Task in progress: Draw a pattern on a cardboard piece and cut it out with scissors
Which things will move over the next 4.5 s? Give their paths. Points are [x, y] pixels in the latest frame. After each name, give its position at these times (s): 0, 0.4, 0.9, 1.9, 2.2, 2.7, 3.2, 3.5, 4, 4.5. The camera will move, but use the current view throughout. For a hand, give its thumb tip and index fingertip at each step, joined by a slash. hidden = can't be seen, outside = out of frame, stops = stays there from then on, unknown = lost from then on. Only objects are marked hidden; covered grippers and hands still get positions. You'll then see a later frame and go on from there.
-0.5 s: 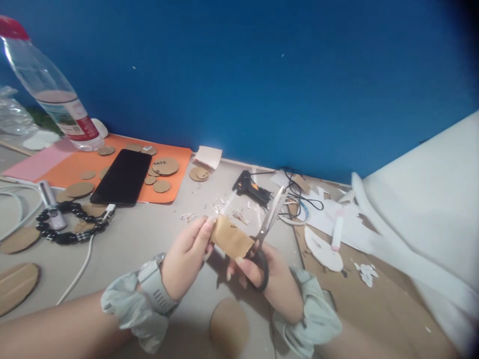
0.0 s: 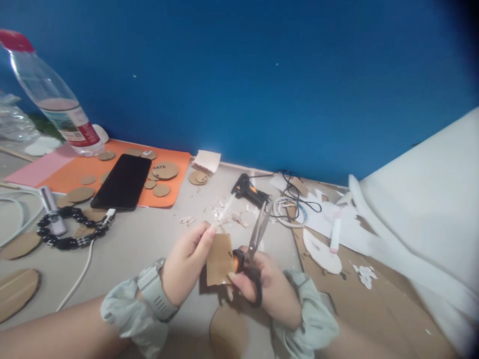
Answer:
small rectangular cardboard piece: [219, 259] [223, 248] [202, 229] [201, 230] [201, 229] [200, 228] [199, 228] [200, 227] [203, 230] [208, 233]
black and orange scissors: [251, 252] [255, 245] [226, 259] [227, 260] [226, 259] stops
left hand: [213, 227]/[209, 249] [234, 247]/[231, 270] [212, 229]/[208, 252] [212, 228]/[219, 243] [213, 229]/[211, 251] [209, 226]/[204, 253] [205, 222]/[203, 254] [205, 222]/[202, 255] [210, 223]/[204, 256] [215, 227]/[206, 262]
right hand: [227, 270]/[236, 274] [236, 255]/[236, 262] [231, 278]/[220, 295] [230, 283]/[218, 293] [233, 283]/[219, 293] [231, 279]/[223, 292] [227, 280]/[230, 295] [224, 276]/[232, 293] [221, 274]/[229, 293] [222, 272]/[229, 289]

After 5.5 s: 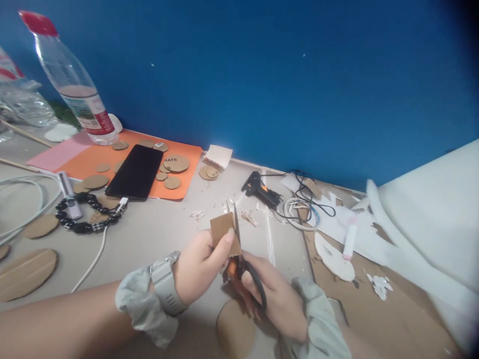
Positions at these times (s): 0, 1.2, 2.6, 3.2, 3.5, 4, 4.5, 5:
small rectangular cardboard piece: [225, 234] [224, 241] [228, 248] [236, 244] [236, 248] [219, 227] stops
black and orange scissors: [240, 253] [240, 254] [242, 251] [278, 235] [274, 233] [247, 245] [246, 241] [244, 240]
left hand: [235, 230]/[226, 259] [224, 221]/[227, 240] [233, 230]/[231, 249] [248, 243]/[240, 246] [250, 248]/[242, 250] [233, 225]/[226, 233] [231, 223]/[223, 232] [231, 222]/[223, 230]
right hand: [239, 267]/[236, 279] [233, 270]/[237, 281] [234, 265]/[234, 278] [253, 239]/[255, 248] [255, 237]/[253, 246] [261, 268]/[239, 275] [252, 264]/[244, 273] [246, 262]/[249, 272]

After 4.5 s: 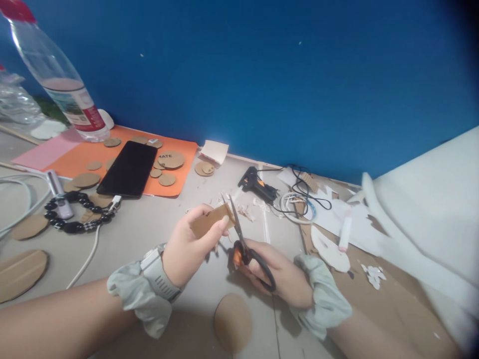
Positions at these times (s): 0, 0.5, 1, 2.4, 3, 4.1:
small rectangular cardboard piece: [212, 221] [212, 221] [212, 220] [215, 223] [218, 226] [227, 236]
black and orange scissors: [241, 237] [240, 236] [240, 235] [240, 234] [242, 235] [270, 230]
left hand: [226, 220]/[218, 228] [226, 218]/[218, 227] [225, 217]/[217, 226] [228, 220]/[225, 228] [230, 221]/[227, 231] [238, 234]/[229, 237]
right hand: [247, 260]/[240, 268] [241, 258]/[245, 268] [236, 254]/[249, 266] [235, 252]/[250, 263] [236, 251]/[249, 263] [246, 239]/[249, 243]

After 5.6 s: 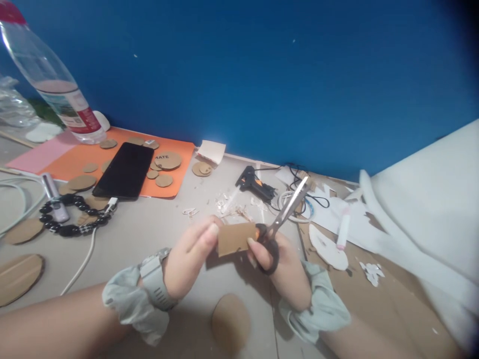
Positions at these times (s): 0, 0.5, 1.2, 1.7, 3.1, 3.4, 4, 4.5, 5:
small rectangular cardboard piece: [237, 238] [231, 242] [228, 245] [210, 224] [209, 226] [208, 227] [206, 223] [207, 222] [207, 219]
black and orange scissors: [272, 229] [268, 234] [265, 238] [237, 248] [237, 251] [237, 251] [235, 247] [233, 246] [233, 244]
left hand: [219, 224]/[228, 243] [240, 247]/[238, 266] [232, 233]/[236, 254] [227, 233]/[225, 252] [224, 236]/[221, 257] [223, 236]/[223, 256] [222, 233]/[220, 255] [223, 230]/[222, 253] [223, 228]/[221, 250]
right hand: [246, 237]/[252, 246] [240, 247]/[244, 254] [237, 251]/[246, 255] [255, 269]/[234, 282] [255, 287]/[237, 289] [257, 285]/[238, 289] [251, 280]/[241, 288] [243, 276]/[243, 288] [237, 272]/[241, 285]

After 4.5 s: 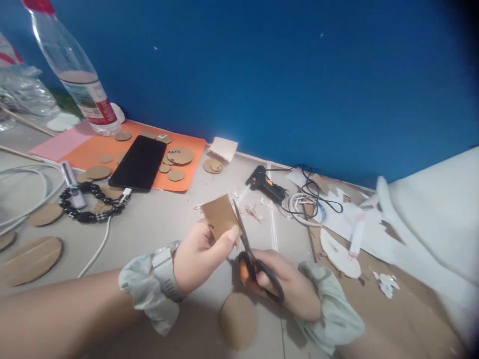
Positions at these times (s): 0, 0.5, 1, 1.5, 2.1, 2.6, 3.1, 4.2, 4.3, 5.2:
small rectangular cardboard piece: [220, 217] [221, 215] [221, 215] [223, 220] [229, 225] [228, 225] [227, 224] [255, 257] [256, 248] [254, 230]
black and orange scissors: [246, 243] [246, 242] [244, 241] [246, 244] [247, 244] [245, 242] [244, 241] [285, 227] [288, 223] [294, 222]
left hand: [237, 227]/[235, 250] [237, 225]/[233, 247] [234, 223]/[230, 245] [234, 218]/[244, 235] [239, 221]/[238, 246] [239, 221]/[234, 250] [239, 221]/[234, 249] [247, 235]/[240, 252] [245, 229]/[239, 243] [242, 225]/[233, 247]
right hand: [259, 274]/[254, 286] [251, 270]/[252, 283] [242, 265]/[251, 280] [254, 272]/[248, 282] [248, 266]/[247, 278] [246, 264]/[248, 277] [240, 260]/[249, 275] [260, 235]/[262, 243] [267, 230]/[264, 241] [266, 226]/[268, 235]

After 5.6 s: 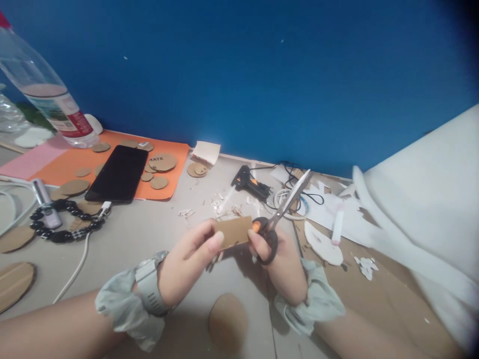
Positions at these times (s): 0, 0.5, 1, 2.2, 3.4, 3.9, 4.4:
small rectangular cardboard piece: [233, 232] [204, 229] [203, 231] [205, 231] [203, 230] [201, 227] [201, 225]
black and orange scissors: [273, 221] [235, 240] [234, 241] [235, 239] [233, 237] [231, 235] [230, 233]
left hand: [226, 233]/[223, 251] [219, 225]/[212, 244] [217, 226]/[213, 245] [219, 227]/[211, 247] [217, 224]/[215, 239] [215, 221]/[216, 235] [215, 219]/[211, 237]
right hand: [244, 230]/[251, 237] [252, 265]/[228, 271] [253, 269]/[234, 278] [255, 271]/[238, 278] [249, 266]/[241, 275] [243, 264]/[240, 274] [237, 259]/[239, 271]

